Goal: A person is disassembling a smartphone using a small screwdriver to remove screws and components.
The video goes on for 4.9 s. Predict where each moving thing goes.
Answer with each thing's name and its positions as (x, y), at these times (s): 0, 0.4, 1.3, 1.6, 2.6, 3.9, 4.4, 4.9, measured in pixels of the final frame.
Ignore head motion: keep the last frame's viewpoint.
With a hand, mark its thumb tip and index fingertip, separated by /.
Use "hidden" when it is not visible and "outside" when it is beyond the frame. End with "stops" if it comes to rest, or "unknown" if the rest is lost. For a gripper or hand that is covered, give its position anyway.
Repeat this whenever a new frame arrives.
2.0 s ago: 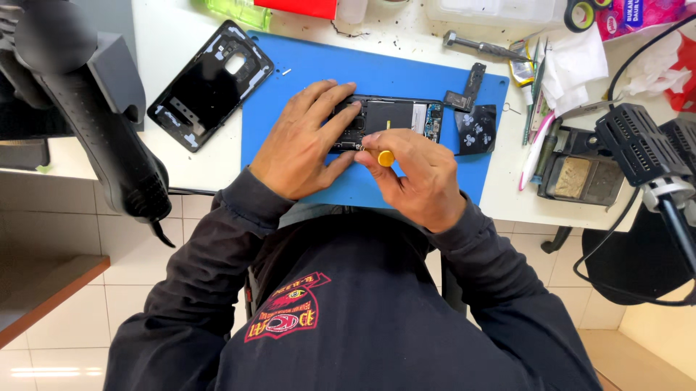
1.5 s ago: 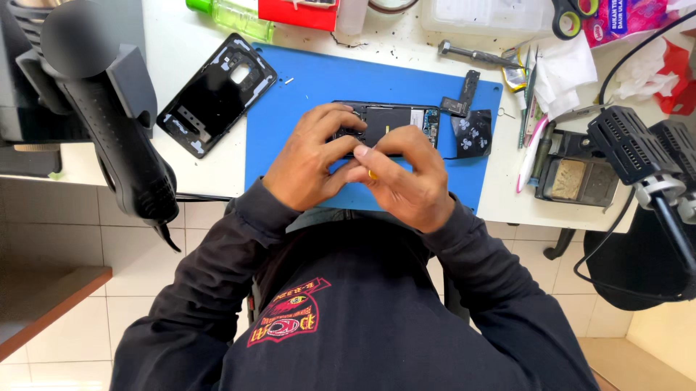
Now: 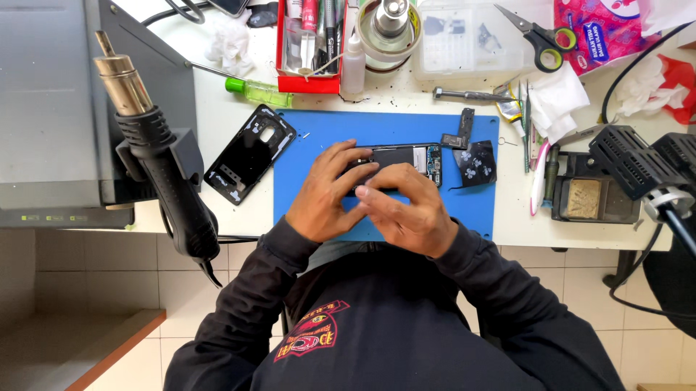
left hand: (379, 196)/(376, 171) (362, 199)/(357, 143) (363, 198)/(364, 168) (369, 194)/(365, 176) (338, 174)/(351, 159) (367, 207)/(354, 171) (361, 197)/(353, 161) (359, 195)/(353, 163)
right hand: (369, 197)/(360, 190) (371, 198)/(364, 183) (376, 180)/(372, 153) (390, 172)/(397, 139) (367, 174)/(368, 147) (346, 193)/(332, 183) (340, 205)/(331, 186) (341, 197)/(329, 180)

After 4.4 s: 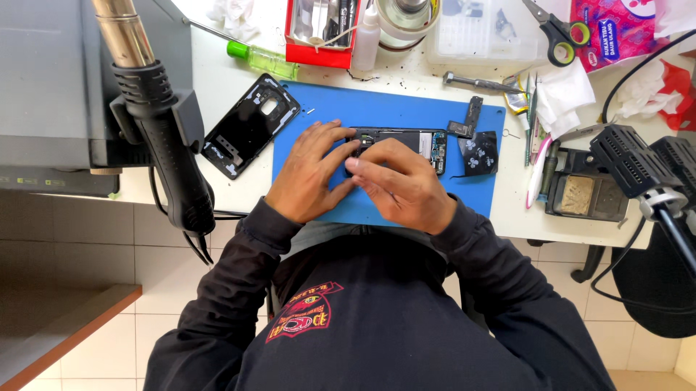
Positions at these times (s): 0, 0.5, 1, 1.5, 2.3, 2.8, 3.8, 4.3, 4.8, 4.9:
small gold precision screwdriver: hidden hidden hidden hidden (393, 140) (381, 139) (371, 146) (365, 150) stops
left hand: (365, 180)/(361, 142) (364, 178)/(360, 144) (362, 176)/(360, 143) (362, 176)/(361, 145) (364, 160)/(367, 152) (347, 153)/(355, 144) (371, 176)/(365, 137) (363, 173)/(362, 131) stops
right hand: (351, 185)/(345, 165) (352, 177)/(343, 158) (356, 172)/(345, 152) (368, 166)/(356, 147) (396, 141)/(405, 111) (382, 138)/(385, 111) (366, 152)/(355, 137) (357, 159)/(349, 136) (354, 159)/(351, 134) (365, 149)/(352, 131)

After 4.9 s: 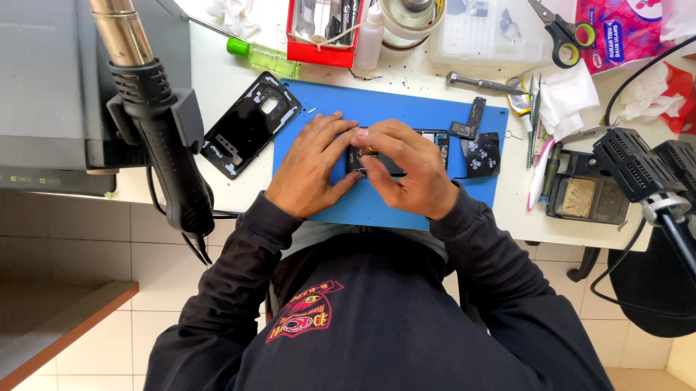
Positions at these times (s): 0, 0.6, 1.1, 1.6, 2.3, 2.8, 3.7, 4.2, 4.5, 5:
small gold precision screwdriver: (368, 150) (373, 145) (391, 138) (399, 123) (382, 114) (380, 119) (368, 117) stops
left hand: (362, 173)/(362, 130) (364, 173)/(361, 131) (358, 160)/(358, 153) (358, 146)/(358, 138) (359, 153)/(353, 136) (357, 153)/(353, 135) (349, 139)/(357, 114) (349, 149)/(360, 122) (355, 154)/(356, 121) (358, 155)/(357, 125)
right hand: (368, 151)/(355, 132) (365, 149)/(357, 128) (391, 140)/(397, 106) (400, 126)/(409, 93) (387, 113)/(391, 81) (380, 121)/(377, 96) (369, 112)/(355, 94) (363, 122)/(355, 106) (368, 116)/(354, 91) (366, 118)/(356, 85)

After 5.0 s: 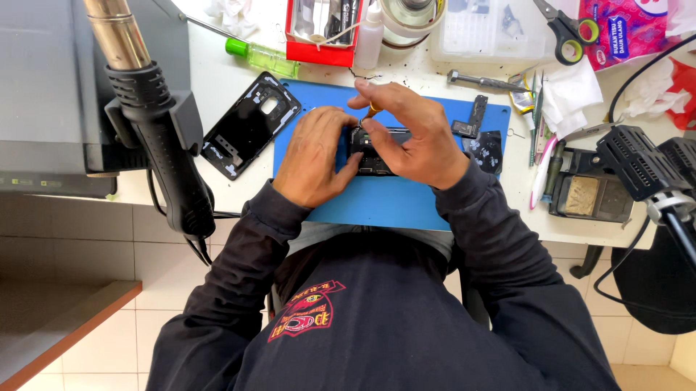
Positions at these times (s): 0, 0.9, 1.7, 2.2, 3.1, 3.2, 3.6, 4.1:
small gold precision screwdriver: (370, 113) (388, 109) (382, 116) (392, 112) (409, 115) (410, 114) hidden hidden
left hand: (358, 155)/(357, 124) (360, 140)/(358, 130) (351, 137)/(355, 127) (357, 136)/(357, 126) (362, 141)/(366, 127) (363, 140)/(365, 127) (380, 133)/(387, 117) (385, 132)/(389, 116)
right hand: (365, 117)/(355, 85) (391, 110)/(395, 74) (371, 119)/(371, 89) (392, 117)/(397, 79) (411, 109)/(419, 80) (409, 107)/(416, 77) (391, 120)/(380, 102) (382, 129)/(380, 100)

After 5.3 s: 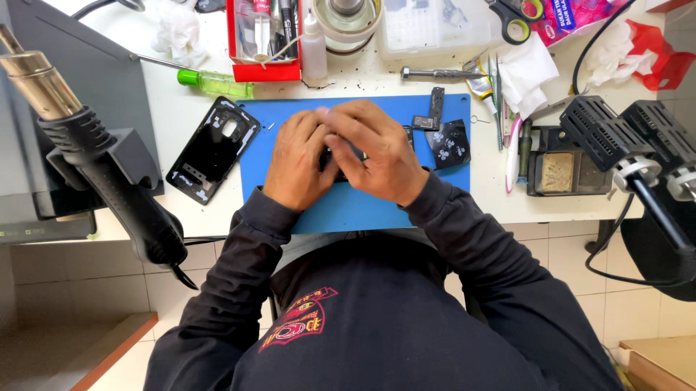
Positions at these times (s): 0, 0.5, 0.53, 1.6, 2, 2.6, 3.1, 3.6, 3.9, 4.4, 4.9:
small gold precision screwdriver: hidden (332, 127) (333, 126) (371, 114) (361, 126) (360, 126) hidden hidden hidden hidden hidden
left hand: (343, 147)/(337, 129) (337, 147)/(334, 132) (338, 146)/(333, 132) (333, 135)/(336, 127) (326, 152)/(328, 142) (326, 149)/(330, 140) (324, 149)/(328, 142) (323, 149)/(329, 139) (341, 151)/(341, 145) (344, 175)/(330, 136) (345, 180)/(329, 140)
right hand: (334, 132)/(319, 109) (327, 130)/(314, 104) (326, 131)/(314, 105) (371, 111)/(384, 72) (359, 121)/(361, 88) (356, 124)/(358, 91) (331, 148)/(321, 143) (329, 149)/(315, 133) (326, 161)/(314, 132) (335, 141)/(320, 128) (326, 150)/(309, 132)

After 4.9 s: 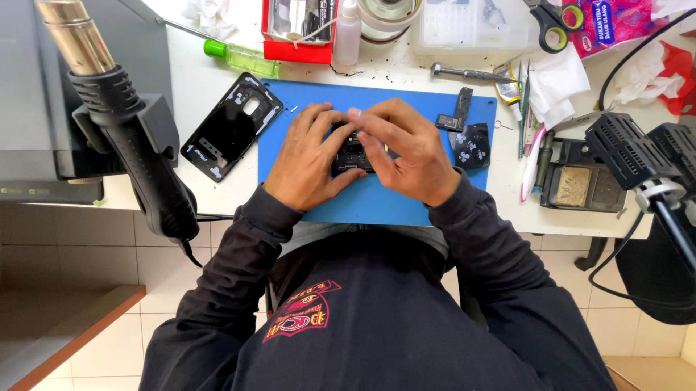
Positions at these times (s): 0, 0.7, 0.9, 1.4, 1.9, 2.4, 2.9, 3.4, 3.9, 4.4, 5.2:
left hand: (364, 172)/(353, 129) (366, 173)/(356, 128) (364, 172)/(355, 129) (366, 169)/(355, 129) (359, 158)/(357, 132) (358, 159)/(357, 131) (360, 158)/(357, 130) (359, 157)/(358, 130) (360, 158)/(357, 131) (360, 159)/(358, 131) (360, 142)/(355, 141)
right hand: (357, 138)/(345, 117) (360, 135)/(348, 112) (362, 134)/(352, 108) (383, 127)/(387, 83) (380, 125)/(382, 86) (379, 127)/(377, 91) (379, 120)/(382, 83) (372, 127)/(360, 101) (371, 131)/(362, 103) (368, 134)/(367, 98) (398, 121)/(412, 85)

